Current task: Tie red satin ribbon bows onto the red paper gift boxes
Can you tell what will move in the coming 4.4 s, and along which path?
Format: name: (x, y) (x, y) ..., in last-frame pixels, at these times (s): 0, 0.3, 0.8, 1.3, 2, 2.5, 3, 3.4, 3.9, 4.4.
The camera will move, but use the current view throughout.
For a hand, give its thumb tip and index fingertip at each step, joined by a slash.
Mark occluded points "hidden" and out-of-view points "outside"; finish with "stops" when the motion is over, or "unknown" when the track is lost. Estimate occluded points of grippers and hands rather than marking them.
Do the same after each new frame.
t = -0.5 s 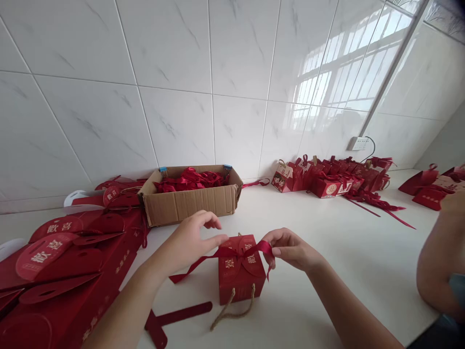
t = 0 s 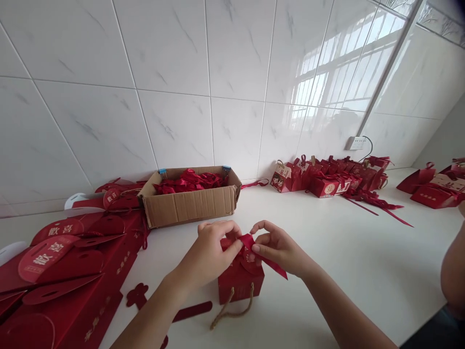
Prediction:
red gift box with rope handles: (240, 273) (240, 273) (241, 270) (244, 279) (243, 286) (242, 287) (244, 285) (244, 284) (246, 285) (242, 286)
red satin ribbon: (248, 244) (242, 243) (244, 243) (239, 244) (246, 252) (244, 243) (243, 244) (240, 248) (241, 250) (243, 257)
left hand: (242, 238)/(242, 245) (235, 242)/(237, 238) (229, 248)/(215, 249) (223, 248)/(223, 261) (241, 246)/(250, 255) (246, 243)/(240, 249) (242, 248)/(234, 257) (244, 253)/(236, 250) (240, 252)/(239, 254) (236, 253)/(242, 259)
right hand: (254, 245)/(251, 237) (246, 243)/(245, 253) (247, 241)/(244, 254) (244, 246)/(241, 254) (247, 264)/(247, 274) (245, 248)/(246, 266) (246, 248)/(253, 241) (246, 250)/(240, 249) (250, 253)/(241, 256) (248, 255)/(249, 274)

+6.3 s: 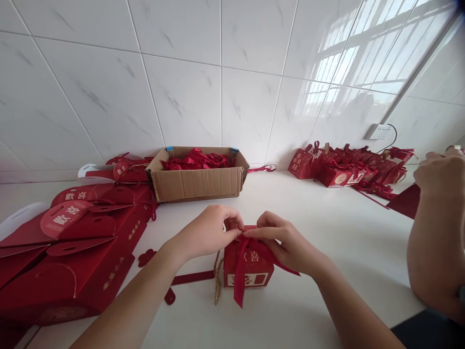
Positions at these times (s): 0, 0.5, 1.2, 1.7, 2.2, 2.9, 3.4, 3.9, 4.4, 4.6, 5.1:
red gift box with rope handles: (248, 261) (248, 258) (248, 256) (243, 257) (239, 257) (242, 259) (242, 258) (239, 254) (237, 252) (232, 242) (326, 183)
red satin ribbon: (243, 239) (248, 242) (249, 237) (247, 229) (243, 235) (245, 237) (247, 236) (243, 236) (236, 233) (233, 224) (330, 173)
left hand: (243, 231)/(243, 237) (231, 227)/(231, 233) (247, 225)/(227, 237) (256, 227)/(235, 238) (254, 235)/(250, 240) (256, 232)/(251, 240) (255, 234)/(249, 239) (252, 235)/(244, 239) (237, 215)/(235, 225) (212, 203)/(220, 211) (230, 231)/(229, 224)
right hand: (263, 235)/(242, 236) (262, 249)/(244, 259) (261, 230)/(257, 226) (260, 226)/(256, 223) (265, 221)/(265, 216) (267, 221)/(267, 218) (268, 222)/(272, 220) (267, 221)/(272, 220) (272, 259)/(256, 212) (255, 263)/(256, 201) (287, 216)/(286, 206)

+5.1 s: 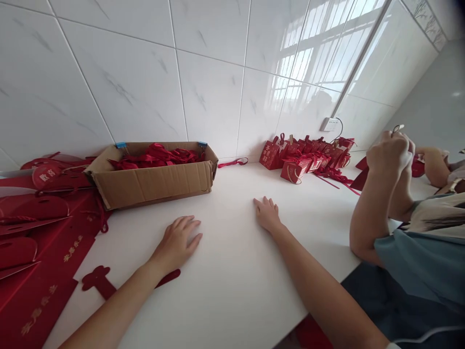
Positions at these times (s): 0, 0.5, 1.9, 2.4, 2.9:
left hand: (200, 231)/(200, 224) (198, 238)/(202, 226) (199, 241)/(203, 233) (199, 239)/(203, 229) (193, 232)/(198, 229)

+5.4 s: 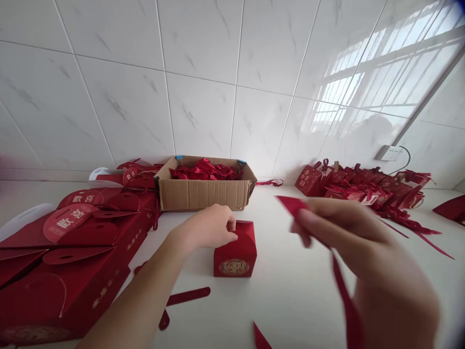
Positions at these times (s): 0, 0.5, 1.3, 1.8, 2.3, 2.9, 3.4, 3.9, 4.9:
red gift box with rounded flaps: (235, 250) (225, 255) (223, 255) (224, 252) (227, 251) (240, 257) (241, 259) (242, 258) (244, 254)
red satin ribbon: (336, 269) (276, 268) (271, 266) (254, 259) (254, 233) (262, 251) (262, 256) (260, 251) (258, 236)
left hand: (235, 237)/(230, 241) (229, 242)/(229, 244) (234, 225)/(233, 230) (242, 198)/(241, 197) (224, 225)/(223, 222) (223, 228)/(227, 222) (231, 222)/(226, 233) (227, 220)/(224, 225) (225, 234)/(232, 227)
right hand: (290, 212)/(286, 228) (253, 234)/(265, 250) (249, 225)/(257, 238) (256, 205)/(250, 209) (397, 171)/(389, 173) (240, 226)/(248, 237) (235, 229)/(244, 241) (241, 224)/(248, 236) (271, 252)/(276, 250)

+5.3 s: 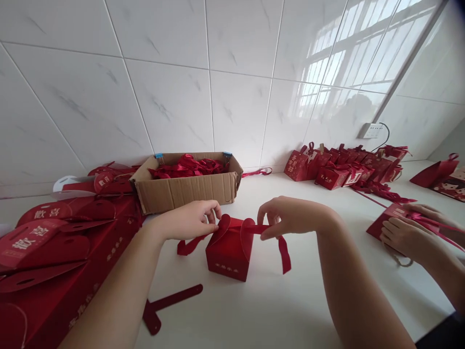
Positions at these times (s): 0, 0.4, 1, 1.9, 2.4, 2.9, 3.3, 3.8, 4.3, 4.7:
red gift box with rounded flaps: (230, 249) (230, 249) (230, 249) (230, 249) (230, 249) (230, 249) (229, 256) (228, 270) (228, 265) (230, 267)
red satin ribbon: (244, 227) (242, 226) (237, 225) (232, 229) (234, 225) (237, 223) (230, 228) (225, 242) (218, 241) (220, 242)
left hand: (220, 228)/(220, 223) (220, 220)/(215, 228) (213, 213)/(186, 219) (192, 164)/(197, 177) (173, 152)/(175, 159) (184, 170)/(190, 161) (196, 168)/(189, 159) (187, 168)/(183, 159) (182, 170)/(180, 161) (179, 162)/(176, 159)
right hand: (262, 238)/(263, 230) (257, 229)/(269, 233) (267, 219)/(293, 229) (282, 166)/(273, 180) (279, 161)/(260, 163) (267, 171)/(260, 161) (268, 166)/(260, 160) (274, 167)/(268, 163) (278, 164)/(270, 160) (280, 162)/(270, 161)

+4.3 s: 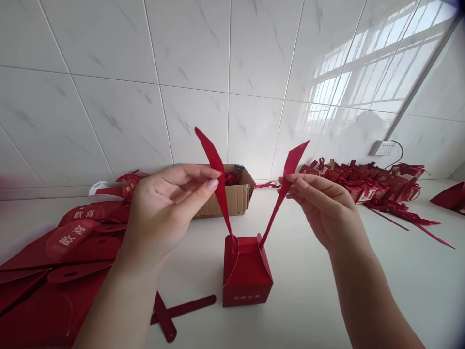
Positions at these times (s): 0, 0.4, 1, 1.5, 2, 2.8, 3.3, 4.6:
red satin ribbon: (247, 246) (249, 247) (253, 246) (260, 199) (256, 201) (250, 208) (257, 198) (245, 252)
left hand: (220, 184)/(219, 176) (220, 177)/(216, 174) (241, 185)/(230, 182) (258, 200)/(242, 185) (261, 203)/(260, 204) (250, 194)/(249, 192) (246, 188)/(248, 190) (164, 255)/(172, 262)
right hand: (299, 181)/(291, 177) (300, 180)/(291, 177) (283, 189)/(276, 183) (266, 205)/(259, 197) (264, 206)/(250, 200) (274, 205)/(253, 211) (272, 201)/(255, 198) (321, 254)/(318, 259)

